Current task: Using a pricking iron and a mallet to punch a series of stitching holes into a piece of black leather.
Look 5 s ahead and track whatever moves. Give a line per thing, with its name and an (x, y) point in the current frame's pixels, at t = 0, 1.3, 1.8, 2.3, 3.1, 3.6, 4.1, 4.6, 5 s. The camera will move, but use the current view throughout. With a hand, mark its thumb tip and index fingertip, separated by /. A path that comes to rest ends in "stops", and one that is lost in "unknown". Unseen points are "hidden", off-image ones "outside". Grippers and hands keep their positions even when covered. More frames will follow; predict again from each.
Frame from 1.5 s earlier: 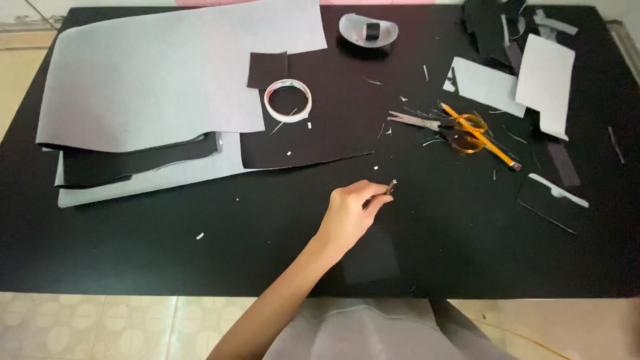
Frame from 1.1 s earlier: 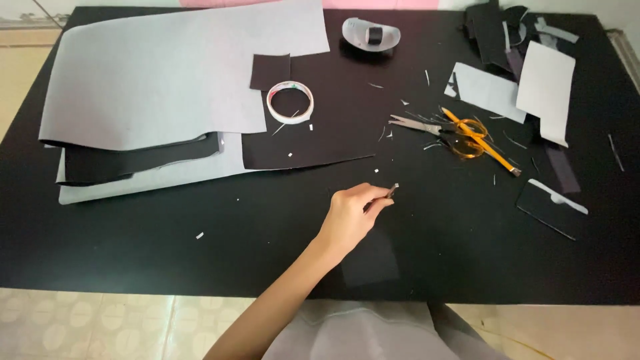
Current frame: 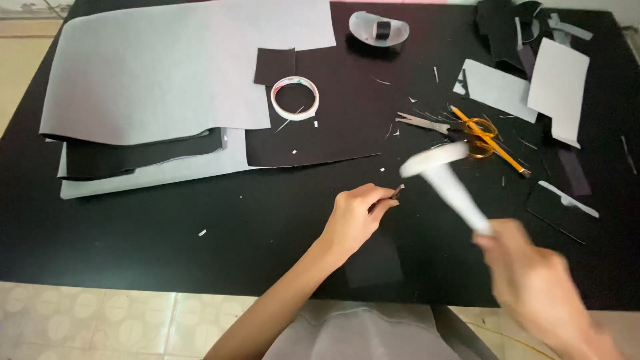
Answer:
metal pricking iron: (397, 192) (399, 190) (396, 198) (394, 189) (392, 194) (403, 203) (428, 201) (422, 206) (422, 207)
white mallet: (456, 195) (620, 174) (498, 201) (430, 218) (430, 175) stops
left hand: (395, 203)/(396, 197) (395, 203)/(395, 198) (392, 203)/(394, 197) (392, 201)/(393, 197) (383, 211)/(379, 195) (368, 218)/(373, 209) (363, 217)/(373, 209) stops
right hand: (496, 251)/(497, 242) (583, 269)/(561, 258) (527, 271)/(528, 268) (482, 258)/(477, 253) (383, 201)/(389, 183) (389, 208)/(387, 201) (404, 206)/(413, 206) (398, 214)/(406, 212) (398, 216)/(407, 211)

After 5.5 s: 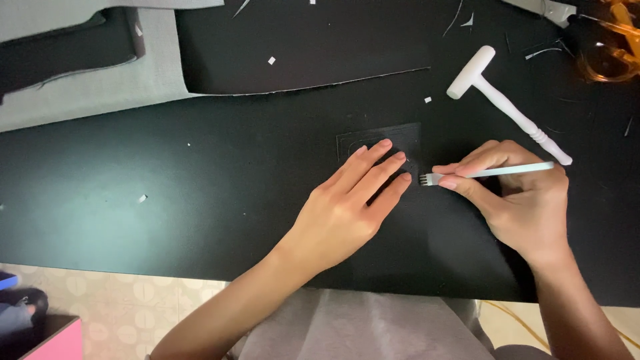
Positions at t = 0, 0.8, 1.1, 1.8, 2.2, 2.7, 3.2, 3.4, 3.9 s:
metal pricking iron: (486, 173) (485, 174) (485, 172) (484, 178) (478, 181) (473, 185) (467, 191) (465, 186) (440, 188)
white mallet: (509, 109) (509, 109) (509, 109) (509, 109) (509, 109) (509, 109) (509, 109) (521, 108) (534, 184)
left hand: (389, 179)/(403, 179) (389, 178)/(403, 178) (389, 179)/(403, 179) (389, 179)/(403, 178) (398, 184)/(410, 176) (477, 200)/(486, 182) (467, 192)/(473, 155) (462, 194)/(446, 160) (458, 197)/(451, 194)
right hand: (442, 180)/(458, 179) (438, 178)/(456, 180) (438, 178)/(456, 177) (437, 177)/(451, 181) (433, 178)/(442, 183) (461, 182)/(465, 194) (528, 144)/(557, 111) (545, 139)/(562, 135) (580, 237)/(591, 206)

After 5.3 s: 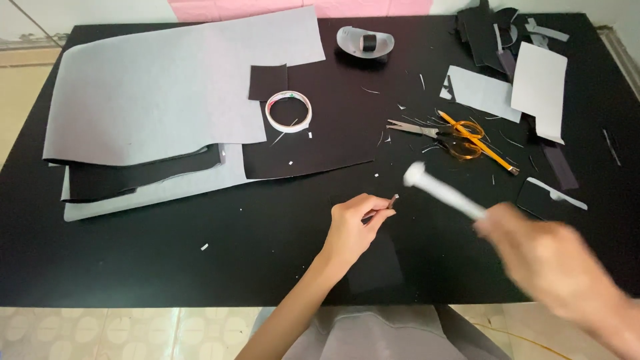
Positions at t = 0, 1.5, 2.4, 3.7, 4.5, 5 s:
metal pricking iron: (392, 202) (391, 203) (395, 206) (404, 200) (437, 195) (437, 196)
white mallet: (452, 197) (449, 212) (516, 172) (416, 172) stops
black leather strip with pocket: (371, 248) (371, 248) (371, 248) (371, 248) (352, 237) (358, 238)
left hand: (393, 212)/(390, 210) (392, 214)/(392, 210) (392, 214)/(391, 213) (371, 215)/(374, 201) (368, 222)/(375, 222) (355, 259)/(362, 255)
right hand: (494, 233)/(495, 233) (476, 262)/(489, 259) (505, 210)/(504, 217) (387, 212)/(388, 205) (417, 199)/(421, 197) (419, 197)/(423, 198)

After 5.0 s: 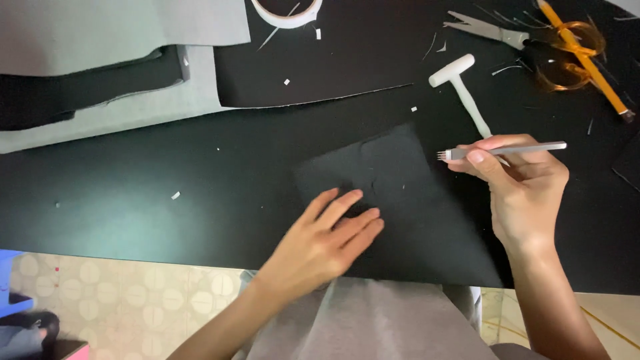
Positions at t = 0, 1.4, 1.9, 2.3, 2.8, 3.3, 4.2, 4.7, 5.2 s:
metal pricking iron: (501, 151) (474, 168) (462, 184) (433, 177) (420, 169) (421, 169) (421, 173) (422, 182) (422, 187)
black leather strip with pocket: (372, 192) (403, 157) (410, 158) (417, 150) stops
left hand: (365, 228)/(375, 224) (390, 248)/(393, 220) (360, 223)/(357, 202) (398, 242)/(400, 210) (397, 235)/(397, 206) stops
right hand: (472, 150)/(478, 150) (441, 175)/(456, 167) (432, 188)/(440, 181) (406, 180)/(411, 169) (392, 170)/(399, 160) (392, 170)/(398, 160) (391, 170)/(395, 167) (396, 181)/(396, 171) (405, 190)/(394, 174)

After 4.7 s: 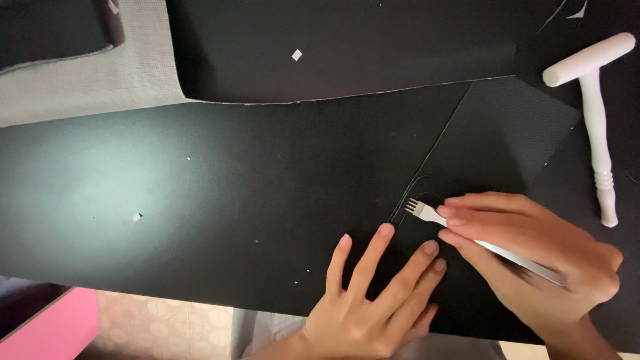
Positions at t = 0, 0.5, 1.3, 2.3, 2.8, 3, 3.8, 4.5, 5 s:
metal pricking iron: (486, 243) (483, 245) (477, 248) (481, 238) (515, 216) (538, 219) (559, 231) (566, 221) (567, 219)
black leather strip with pocket: (480, 174) (480, 174) (480, 174) (480, 174) (480, 174) (480, 174) (405, 247) (411, 245) (410, 248)
left hand: (435, 298)/(442, 263) (435, 298)/(442, 263) (435, 301)/(440, 265) (432, 304)/(440, 270) (431, 303)/(440, 266) (431, 302)/(442, 269) (446, 273)/(444, 225) (456, 271)/(416, 189) (430, 239)/(397, 176)
right hand: (444, 226)/(449, 219) (452, 237)/(443, 218) (432, 231)/(433, 225) (439, 216)/(437, 219) (468, 201)/(470, 208) (496, 195)/(495, 201) (534, 220)/(520, 209) (549, 211)/(532, 195) (552, 210)/(547, 201)

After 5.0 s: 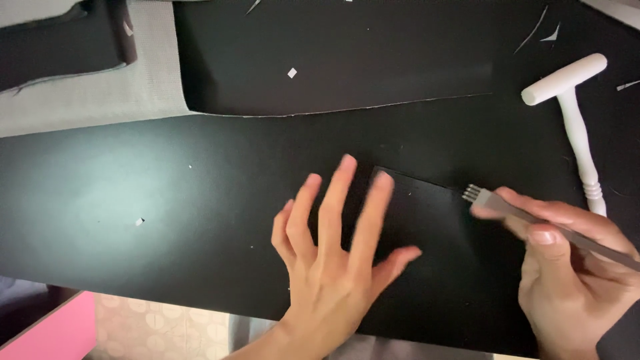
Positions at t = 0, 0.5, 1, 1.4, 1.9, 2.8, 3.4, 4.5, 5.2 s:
metal pricking iron: (552, 228) (562, 224) (573, 226) (575, 252) (542, 310) (527, 318) (524, 316) stops
black leather strip with pocket: (402, 255) (391, 252) (388, 238) (449, 209) (427, 191) (426, 185) stops
left hand: (418, 244)/(387, 184) (400, 230)/(378, 171) (402, 235)/(410, 185) (393, 269)/(382, 232) (399, 297)/(416, 275) (420, 315)/(433, 283) (420, 318)/(433, 282) stops
right hand: (538, 219)/(533, 211) (549, 217)/(539, 207) (575, 224)/(573, 208) (571, 249)/(571, 235) (514, 298)/(520, 295) (493, 303)/(497, 297) (492, 303)/(493, 297) (490, 301)/(488, 297) (490, 302)/(486, 299)

